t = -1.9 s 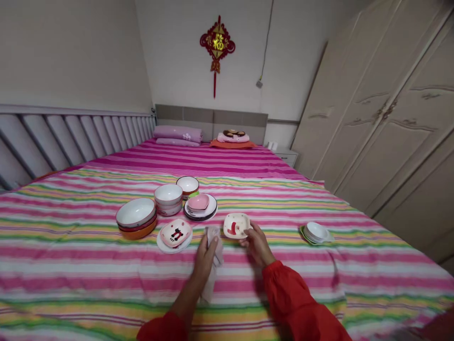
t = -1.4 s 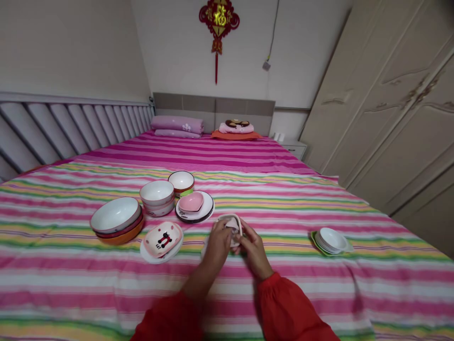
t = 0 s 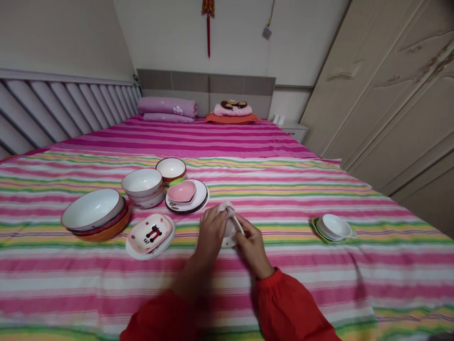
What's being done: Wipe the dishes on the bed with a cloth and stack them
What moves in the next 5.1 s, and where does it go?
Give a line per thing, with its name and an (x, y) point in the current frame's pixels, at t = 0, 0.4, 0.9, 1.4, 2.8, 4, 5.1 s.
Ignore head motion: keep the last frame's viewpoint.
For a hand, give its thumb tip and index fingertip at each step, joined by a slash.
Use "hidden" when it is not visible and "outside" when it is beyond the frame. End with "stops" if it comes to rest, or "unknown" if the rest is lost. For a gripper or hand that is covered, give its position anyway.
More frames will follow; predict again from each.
pale pink cloth: (226, 214) (223, 227) (222, 215) (218, 221) (225, 236) (231, 219) (231, 223)
cream square dish with red pattern: (231, 230) (234, 217) (233, 225) (232, 224) (241, 216) (229, 217) (228, 217)
left hand: (225, 218)/(230, 212) (224, 215)/(225, 220) (220, 221)/(225, 218) (223, 219)/(224, 220) (226, 218)/(228, 221) (228, 235)/(236, 226) (227, 237)/(234, 227)
right hand: (236, 234)/(232, 213) (237, 225)/(242, 205) (243, 222)/(237, 216) (241, 221)/(242, 219) (246, 216)/(246, 224) (237, 226)/(232, 224) (237, 222)/(233, 216)

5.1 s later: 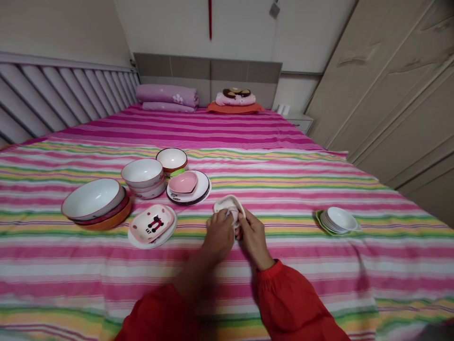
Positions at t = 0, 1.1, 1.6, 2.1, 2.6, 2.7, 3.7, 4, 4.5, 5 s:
pale pink cloth: (233, 215) (242, 216) (239, 218) (237, 221) (241, 221) (239, 220) (233, 208) (234, 218) (236, 220) (237, 222)
cream square dish with red pattern: (230, 208) (250, 208) (238, 223) (253, 204) (248, 200) (252, 202) (245, 209) (246, 201) (294, 194) (309, 196)
left hand: (228, 229)/(235, 219) (237, 226)/(249, 218) unknown
right hand: (239, 214)/(235, 207) (242, 218)/(245, 219) (232, 222)/(232, 224) (243, 210)/(244, 217) (238, 215)/(238, 215) (239, 215)/(244, 220) (234, 222)/(241, 228) (244, 210)/(246, 214) (293, 198)/(299, 201) (301, 198)/(304, 199)

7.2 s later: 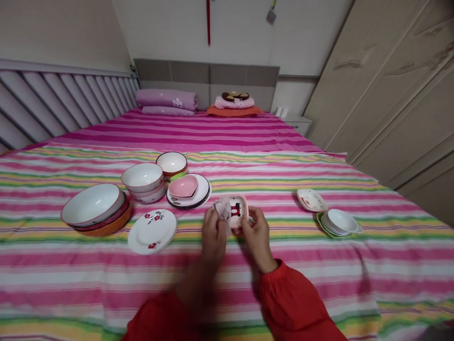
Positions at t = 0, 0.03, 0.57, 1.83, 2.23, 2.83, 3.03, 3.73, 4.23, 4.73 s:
pale pink cloth: (223, 210) (224, 211) (223, 218) (222, 214) (220, 220) (226, 210) (230, 212) (220, 238) (223, 237) (221, 230)
pink square dish with cat picture: (236, 211) (236, 213) (232, 214) (232, 216) (242, 207) (233, 228) (232, 234) (233, 217) (238, 222) (234, 218)
left hand: (219, 216)/(224, 205) (221, 216)/(225, 206) (223, 231)/(233, 229) (226, 234)/(232, 233) (222, 213)/(226, 207) (226, 221)/(235, 216) (227, 222)/(235, 214) (222, 214)/(223, 208) (228, 215)/(228, 215) (223, 217)/(226, 208)
right hand: (240, 214)/(243, 208) (238, 216)/(240, 207) (239, 221)/(238, 204) (242, 219)/(240, 206) (250, 216)/(247, 206) (243, 224)/(234, 210) (238, 222)/(230, 214) (240, 216)/(240, 208) (245, 212)/(241, 214) (244, 215)/(242, 210)

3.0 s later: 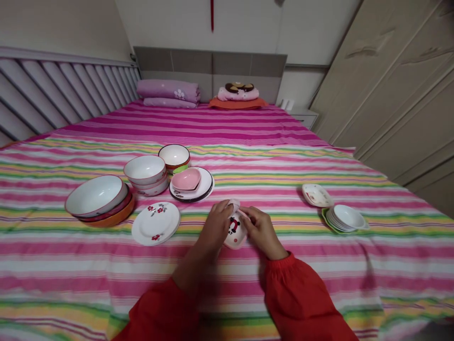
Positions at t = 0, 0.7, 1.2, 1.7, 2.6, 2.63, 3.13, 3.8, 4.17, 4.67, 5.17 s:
pale pink cloth: (233, 206) (223, 231) (226, 231) (224, 223) (225, 216) (226, 216) (238, 210) (237, 218) (241, 214) (242, 215) (238, 215)
pink square dish with cat picture: (236, 228) (237, 211) (241, 216) (238, 212) (247, 205) (245, 206) (247, 208) (253, 208) (256, 207) (255, 206) (249, 209)
left hand: (230, 215)/(239, 208) (226, 208)/(226, 202) (232, 209)/(231, 208) (226, 211)/(229, 202) (229, 206)/(228, 193) (229, 207)/(229, 192) (239, 216)/(243, 201) (236, 212)/(240, 200) (240, 218)/(245, 208) (242, 220)/(247, 214) (239, 217)/(244, 206)
right hand: (242, 216)/(233, 208) (244, 210)/(243, 203) (249, 206)/(245, 208) (248, 209)/(245, 205) (248, 205)/(248, 209) (246, 206)/(247, 210) (243, 215)/(248, 221) (239, 217)/(247, 225) stops

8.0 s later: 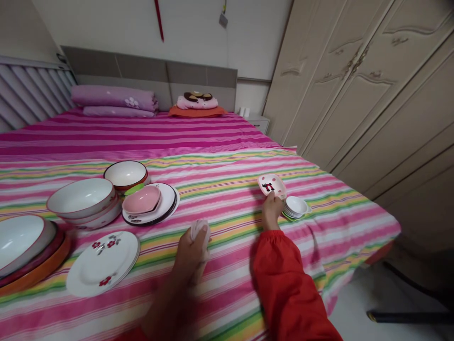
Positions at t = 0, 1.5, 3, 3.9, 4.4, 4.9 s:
pale pink cloth: (201, 239) (187, 256) hidden (199, 229) (217, 227) (213, 227)
white plate with red flowers: (104, 262) (104, 262) (163, 233) (202, 231) (200, 229) (211, 220)
left hand: (208, 226)/(207, 231) (186, 219)/(195, 225) unknown
right hand: (273, 191)/(264, 197) (178, 224)/(191, 236) (181, 225)/(192, 222) (211, 221)/(206, 219) (219, 215)/(214, 220) (225, 211)/(224, 222)

